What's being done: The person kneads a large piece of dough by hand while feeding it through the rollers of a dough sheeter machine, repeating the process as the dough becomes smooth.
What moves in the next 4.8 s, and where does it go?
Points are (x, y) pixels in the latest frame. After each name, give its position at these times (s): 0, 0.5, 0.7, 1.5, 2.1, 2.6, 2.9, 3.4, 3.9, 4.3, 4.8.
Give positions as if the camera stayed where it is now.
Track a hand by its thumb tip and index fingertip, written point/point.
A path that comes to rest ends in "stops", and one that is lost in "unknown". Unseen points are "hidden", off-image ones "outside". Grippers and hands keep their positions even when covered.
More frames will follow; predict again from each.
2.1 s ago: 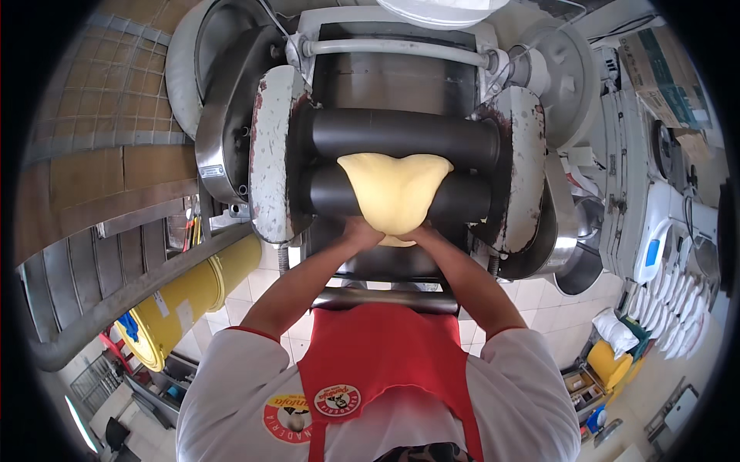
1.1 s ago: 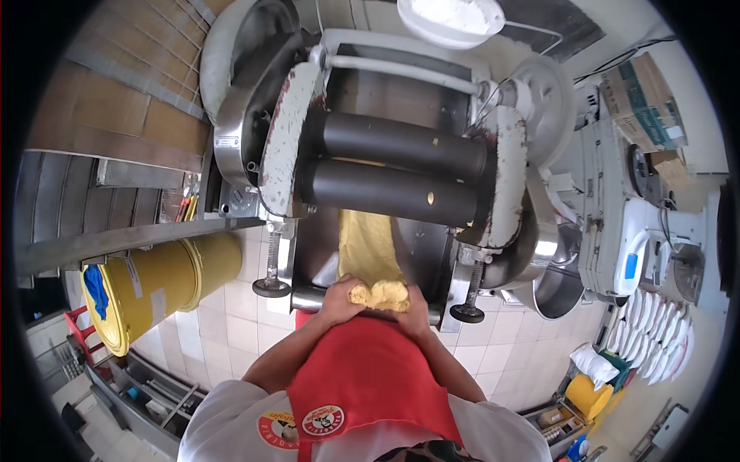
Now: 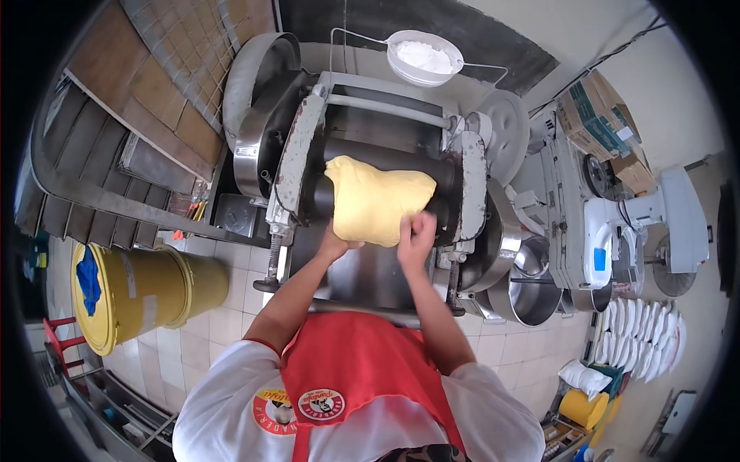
large piece of yellow dough: (378, 203) (376, 218) (383, 211) (391, 224) (382, 198) (383, 180) (365, 198) (365, 229) (382, 199) (360, 223) (369, 222)
left hand: (367, 245)/(353, 217) (369, 265)/(365, 247) (374, 251)/(369, 233) (383, 240)/(379, 232) (348, 246)/(346, 242) (338, 210)/(359, 205) (342, 200)/(357, 199) (353, 213)/(359, 207) (323, 238)/(327, 243) (343, 205)/(345, 206) (342, 224)/(338, 223)
right hand: (405, 219)/(417, 216) (383, 257)/(388, 240) (393, 241)/(391, 230) (407, 238)/(402, 231) (404, 203)/(415, 190) (398, 179)/(403, 179) (442, 293)/(453, 288) (409, 269)/(412, 268) (385, 168)/(389, 170) (382, 285)/(384, 276) (403, 240)/(398, 238)

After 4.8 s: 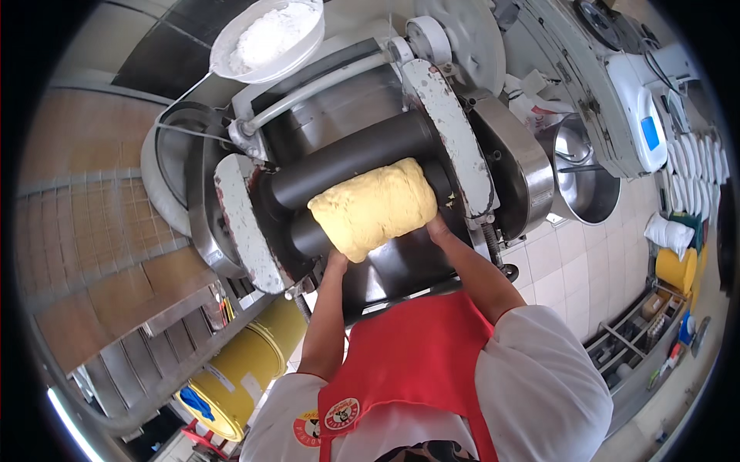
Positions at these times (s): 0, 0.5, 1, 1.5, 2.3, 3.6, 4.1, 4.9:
large piece of yellow dough: (373, 208) (372, 195) (389, 202) (372, 184) (368, 182) (379, 187) (372, 206) (358, 202)
left hand: (349, 231)/(346, 227) (340, 229)/(338, 227) (345, 231)/(338, 224) (358, 244)/(322, 243) (366, 249)/(352, 249) (371, 246)/(339, 240) (364, 247)/(359, 229) (340, 284)/(338, 277)
right hand: (417, 204)/(414, 199) (420, 197)/(413, 196) (411, 205)/(413, 191) (422, 208)/(427, 185) (340, 167)/(354, 162) (417, 252)/(428, 227) (396, 235)/(389, 216) (325, 167)/(333, 158)

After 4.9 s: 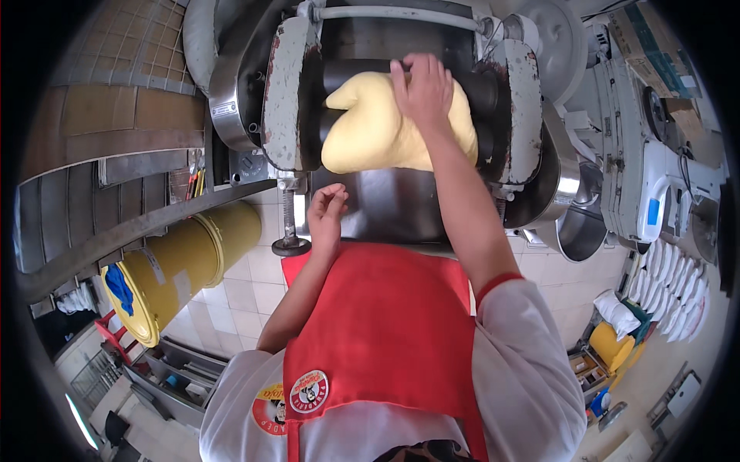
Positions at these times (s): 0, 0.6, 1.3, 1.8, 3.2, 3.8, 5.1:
large piece of yellow dough: (393, 125) (395, 128) (392, 139) (390, 129) (397, 130) (402, 135) (417, 139)
left hand: (343, 192)/(343, 185) (371, 190)/(350, 175) (383, 156)/(376, 149) (331, 200)/(327, 192) (394, 155)/(390, 150) (370, 186)/(368, 182) (383, 159)/(396, 163)
right hand: (399, 70)/(409, 68) (406, 201)/(416, 186) (420, 155)/(412, 137) (455, 185)/(453, 178) (429, 158)/(425, 148) (414, 96)/(422, 91) (445, 164)/(434, 154)

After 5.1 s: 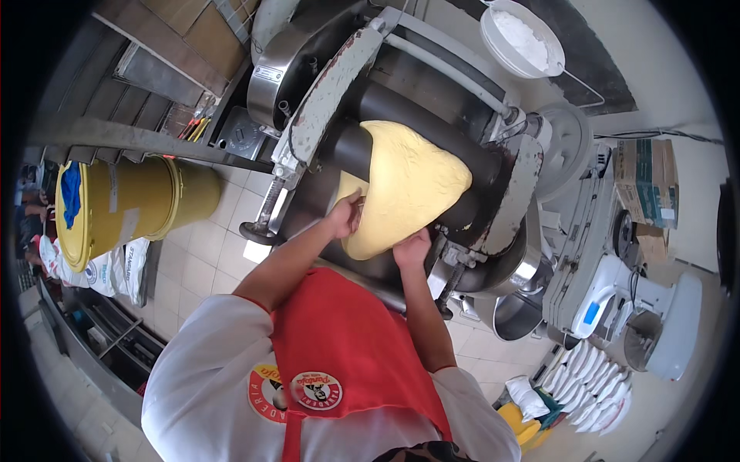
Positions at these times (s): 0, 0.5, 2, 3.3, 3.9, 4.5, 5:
large piece of yellow dough: (405, 187) (400, 197) (393, 187) (386, 194) (389, 189) (387, 182) (394, 150)
left hand: (368, 193)/(377, 201) (389, 191)/(379, 179) (370, 179)/(380, 181) (336, 194)/(332, 186) (340, 193)/(341, 198) (368, 206)/(368, 191) (374, 194)/(371, 177)
right hand: (421, 219)/(414, 206) (404, 201)/(393, 192) (393, 191)/(380, 187) (400, 206)/(394, 206) (391, 231)/(386, 234) (362, 201)/(373, 186) (375, 198)/(388, 184)

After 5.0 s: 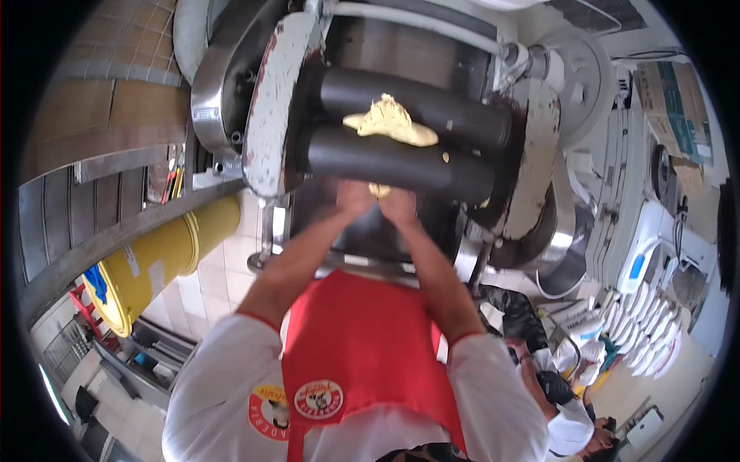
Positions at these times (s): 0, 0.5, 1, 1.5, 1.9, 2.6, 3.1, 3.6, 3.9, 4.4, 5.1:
large piece of yellow dough: (388, 125) (366, 186) (385, 189) (406, 168) (403, 164) (366, 159) (384, 159) (395, 162) (396, 152) (397, 131) (385, 161)
left hand: (378, 181)/(371, 163) (365, 199)/(365, 182) (356, 180)/(353, 146) (312, 199)/(313, 184) (353, 217)/(335, 192) (345, 212)/(345, 199) (342, 175)/(344, 163) (359, 188)/(354, 172) (349, 194)/(336, 177) (340, 172)/(365, 177) (359, 142)/(383, 134)
right hand: (380, 185)/(390, 165) (377, 201)/(387, 188) (401, 239)/(436, 227) (360, 162)/(372, 160) (382, 112)/(394, 112) (369, 210)/(378, 189) (388, 196)/(399, 186) (416, 204)/(437, 194) (384, 183)/(390, 177) (410, 113)/(417, 110) (402, 229)/(405, 223)

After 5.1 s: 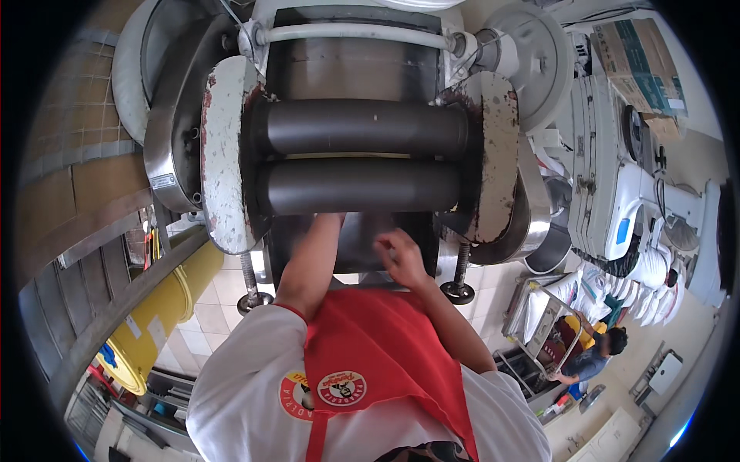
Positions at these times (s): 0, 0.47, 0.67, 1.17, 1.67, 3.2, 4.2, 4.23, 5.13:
large piece of yellow dough: (348, 187) (346, 207) (345, 186) (341, 167) (347, 167) (347, 184) (357, 167) (359, 166) (356, 178)
left hand: (320, 166)/(343, 153) (327, 229)/(354, 226) (295, 214)/(304, 211) (318, 170)/(321, 166) (286, 204)/(298, 210) (300, 222)/(293, 214) (318, 228)/(292, 219) (317, 227)/(292, 219) (324, 247)/(309, 229)
right hand: (379, 248)/(380, 241) (331, 206)/(343, 202) (363, 119)/(371, 119) (358, 260)/(362, 254) (365, 241)/(372, 231) (335, 217)/(342, 204) (339, 130)/(350, 128) (339, 123)/(350, 122) (351, 248)/(355, 242)

